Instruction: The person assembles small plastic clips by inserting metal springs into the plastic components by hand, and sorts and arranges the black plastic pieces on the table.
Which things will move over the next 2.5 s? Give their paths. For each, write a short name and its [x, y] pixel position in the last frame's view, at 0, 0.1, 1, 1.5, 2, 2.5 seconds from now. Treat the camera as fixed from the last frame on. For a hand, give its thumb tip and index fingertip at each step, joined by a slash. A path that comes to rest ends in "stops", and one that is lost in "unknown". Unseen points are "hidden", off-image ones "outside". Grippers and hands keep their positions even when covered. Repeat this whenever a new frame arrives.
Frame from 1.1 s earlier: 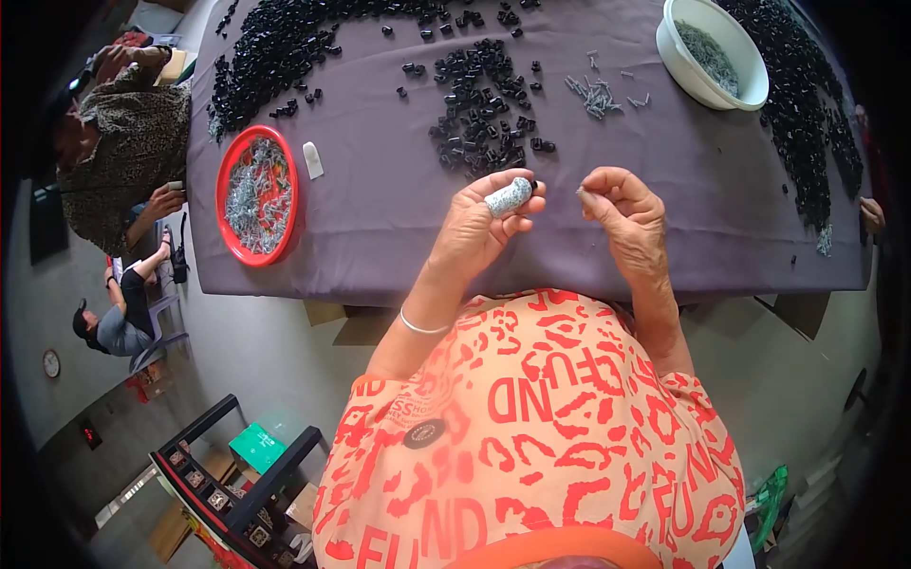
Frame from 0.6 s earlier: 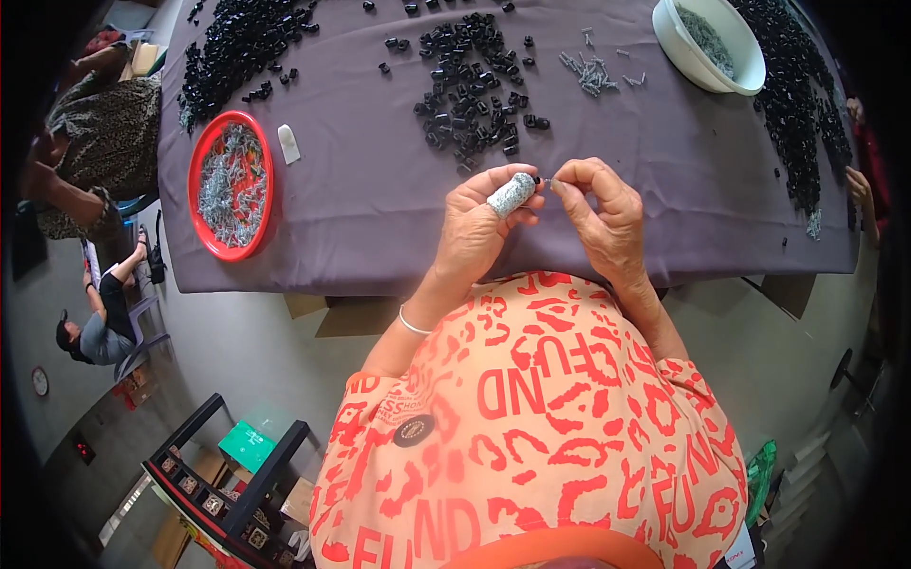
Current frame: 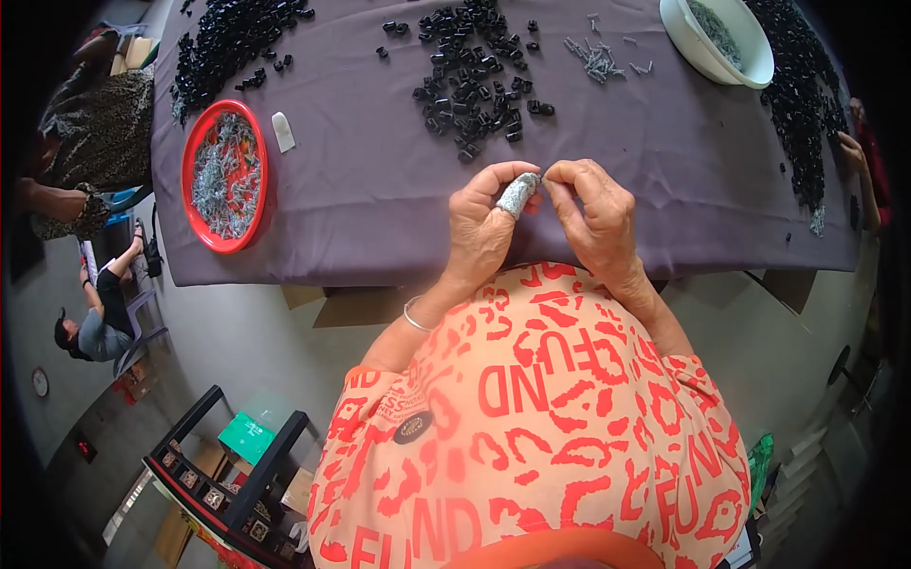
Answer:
black plastic clip piece: [538, 178] [537, 177] [527, 168] [522, 164] [534, 168] [535, 174]
small metal spring: [542, 176] [538, 180] [534, 173] [531, 162] [542, 168] [545, 175]
black plastic clip piece: [534, 107] [534, 107] [538, 106] [567, 140] [578, 159] [561, 178]
left hand: [527, 186]/[533, 170] [525, 188]/[532, 173] [509, 176]/[519, 163] [502, 170]/[514, 154] [516, 176]/[526, 159] [523, 182]/[527, 166]
right hand: [554, 181]/[555, 176] [550, 186]/[553, 179] [542, 115]/[546, 95] [570, 149]/[565, 124] [580, 161]/[579, 148] [566, 184]/[564, 168]

